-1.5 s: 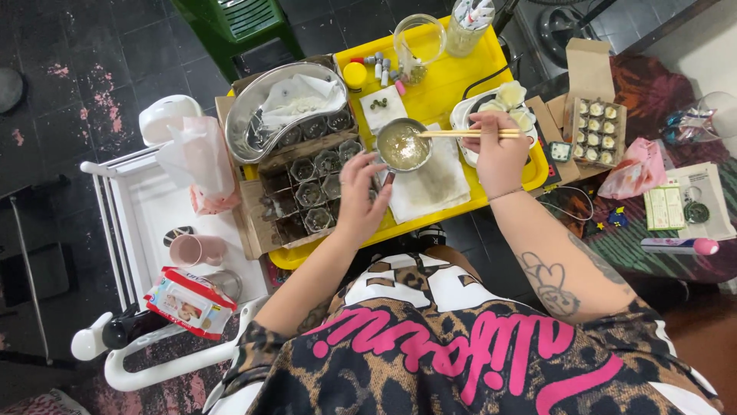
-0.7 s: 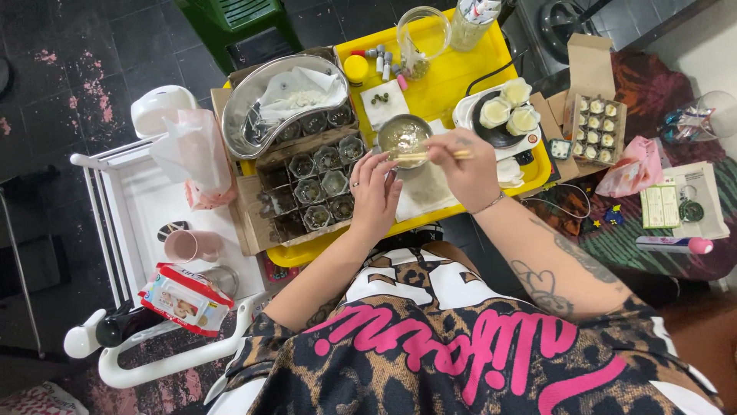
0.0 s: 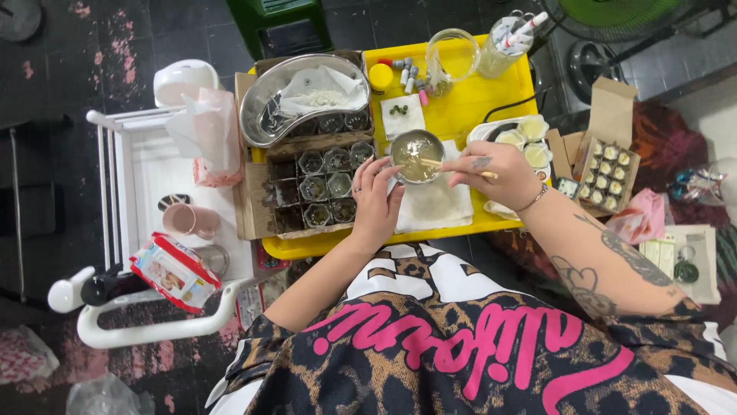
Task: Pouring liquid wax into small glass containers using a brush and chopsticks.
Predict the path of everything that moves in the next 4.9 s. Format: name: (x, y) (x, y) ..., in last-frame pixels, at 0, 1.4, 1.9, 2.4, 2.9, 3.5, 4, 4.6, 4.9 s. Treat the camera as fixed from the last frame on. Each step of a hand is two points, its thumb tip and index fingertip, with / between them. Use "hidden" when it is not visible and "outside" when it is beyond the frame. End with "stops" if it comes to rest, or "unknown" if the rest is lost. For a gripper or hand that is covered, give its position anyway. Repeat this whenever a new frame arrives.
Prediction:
pair of wooden chopsticks: (454, 168) (391, 138) (424, 190) (455, 138) (442, 140) (427, 167) (449, 145) (413, 176) (431, 150)
left hand: (402, 187)/(396, 168) (381, 182)/(366, 165) (362, 196)/(346, 168) (364, 195)/(348, 168) (367, 192)/(351, 165) (377, 187)/(353, 164) stops
right hand: (449, 186)/(442, 168) (365, 143)/(368, 140) (421, 219)/(407, 208) (448, 123)/(446, 122) (425, 133)/(425, 130) (417, 165)/(417, 158) (441, 153)/(441, 139) (396, 172)/(395, 163) (415, 145)/(416, 140)

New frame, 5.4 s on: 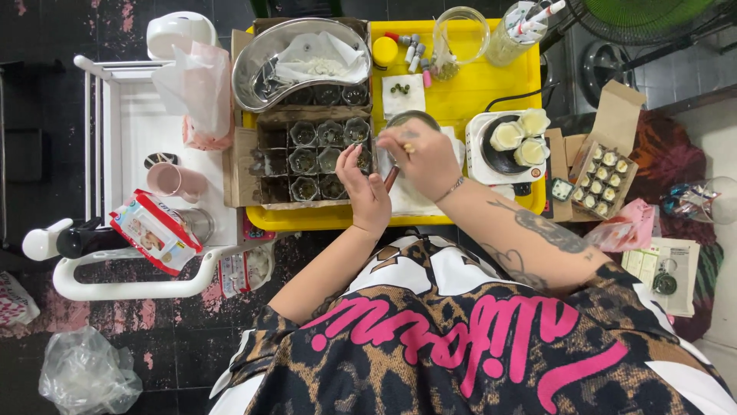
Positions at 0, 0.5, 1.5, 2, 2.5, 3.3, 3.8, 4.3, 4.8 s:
pair of wooden chopsticks: (407, 148) (426, 150) (407, 156) (453, 148) (426, 119) (447, 138) (455, 187) (464, 196) (460, 179)
left hand: (376, 173)/(358, 147) (375, 175)/(360, 147) (376, 174)/(364, 148) (376, 174)/(365, 148) (378, 176)/(367, 149) (379, 174)/(369, 148) (381, 172)/(373, 147) stops
right hand: (381, 143)/(383, 136) (410, 147)/(410, 145) (382, 157)/(383, 146) (437, 144)/(440, 142) (420, 105)/(417, 110) (443, 127)/(441, 129) (452, 206)/(440, 196) (461, 215)/(454, 206) (473, 180)/(477, 171)

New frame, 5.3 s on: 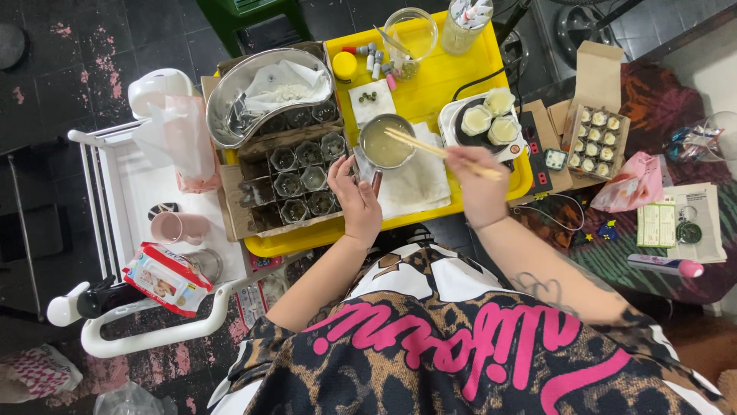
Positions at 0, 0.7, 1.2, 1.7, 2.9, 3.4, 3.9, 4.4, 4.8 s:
pair of wooden chopsticks: (443, 153) (444, 188) (460, 164) (466, 160) (615, 131) (619, 140) (606, 146) (601, 149) (601, 151)
small faceted glass cup of wax: (499, 101) (499, 101) (499, 101) (499, 101) (499, 101) (507, 103) (508, 104) (512, 105) (517, 105)
left hand: (363, 179)/(353, 156) (364, 179)/(350, 156) (365, 178)/(351, 156) (365, 178)/(353, 156) (480, 124)/(484, 98) (489, 114)/(516, 97) (491, 117)/(515, 99) (496, 122)/(500, 100) (501, 123)/(505, 101)
right hand: (450, 161)/(451, 152) (449, 203)/(440, 201) (474, 158)/(477, 154) (480, 155)/(486, 147) (649, 132)/(662, 129) (655, 138)/(662, 134) (635, 143)/(640, 139) (630, 145)/(636, 141) (630, 149)/(634, 146)

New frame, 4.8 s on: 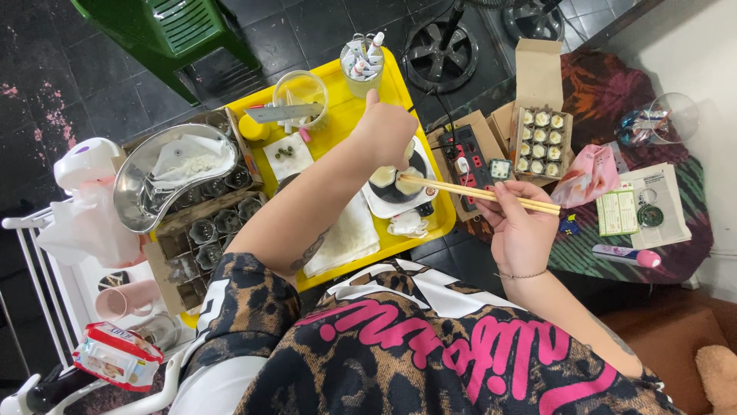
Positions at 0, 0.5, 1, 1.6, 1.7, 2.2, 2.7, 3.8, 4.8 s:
pair of wooden chopsticks: (479, 193) (477, 193) (480, 190) (448, 218) (424, 232) (337, 257) (330, 249) (326, 254) (326, 266)
small faceted glass cup of wax: (407, 148) (403, 144) (373, 194) (340, 247) (338, 249) (331, 253) stops
left hand: (394, 168)/(395, 146) (394, 163)/(400, 136) (343, 227)/(338, 200) (342, 260)/(334, 244) (344, 261)/(332, 238) (344, 263)/(324, 242) stops
right hand: (504, 188)/(508, 185) (502, 188)/(506, 185) (503, 182)/(509, 177) (459, 208)/(464, 204) (428, 224)/(428, 221) (334, 259)/(325, 254) (329, 247)/(316, 241) (325, 252)/(313, 249) (328, 273)/(309, 271)

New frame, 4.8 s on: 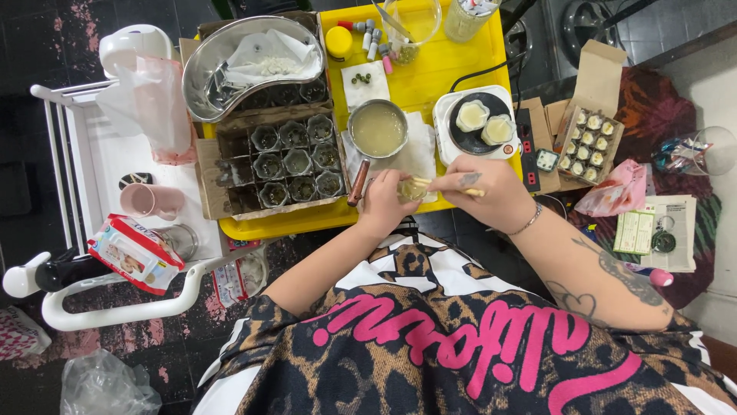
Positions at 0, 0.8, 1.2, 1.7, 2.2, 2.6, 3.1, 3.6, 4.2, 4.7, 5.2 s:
pair of wooden chopsticks: (448, 187) (458, 183) (458, 185) (450, 187) (444, 192) (455, 186) (468, 182) (489, 175) (432, 139) (443, 133) (459, 135)
small faceted glass cup of wax: (410, 189) (410, 187) (414, 188) (411, 188) (411, 187) (408, 187) (407, 191) (412, 189) (367, 148) (380, 141) (379, 141)
left hand: (418, 201)/(406, 178) (421, 201)/(408, 178) (421, 201)/(408, 177) (422, 200)/(405, 176) (420, 200)/(405, 177) (418, 200)/(398, 181) (418, 202)/(401, 182) (421, 200)/(406, 175) (377, 165)/(359, 138) (377, 159)/(366, 125) (378, 149)/(376, 125)
right hand: (443, 195)/(431, 187) (458, 179)/(449, 172) (457, 181)/(446, 174) (447, 186)/(437, 176) (436, 197)/(426, 188) (452, 187)/(442, 179) (468, 181)/(458, 173) (492, 164)/(486, 161) (435, 128)/(429, 121) (447, 123)/(443, 115) (466, 124)/(465, 112)

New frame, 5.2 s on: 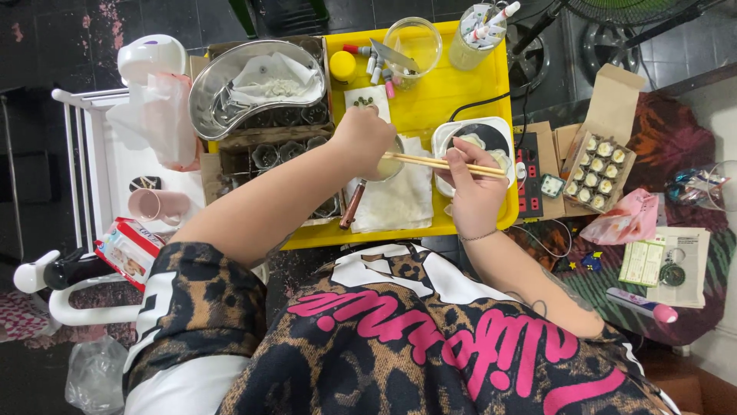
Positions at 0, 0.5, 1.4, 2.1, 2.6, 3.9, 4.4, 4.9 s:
pair of wooden chopsticks: (446, 165) (442, 168) (445, 155) (444, 153) (442, 159) (449, 160) (432, 163) (449, 180)
left hand: (371, 171)/(370, 148) (358, 179)/(364, 146) (361, 177)/(368, 139) (360, 168)/(365, 134) (361, 165)/(368, 134) (369, 142)/(375, 135) (363, 148)/(371, 127) (382, 183)/(368, 153)
right hand: (453, 155)/(453, 143) (443, 159)/(443, 150) (469, 144)/(465, 135) (470, 143)/(467, 133) (457, 151)/(452, 144) (457, 151)/(452, 143) (437, 156)/(432, 146) (454, 174)/(448, 163)

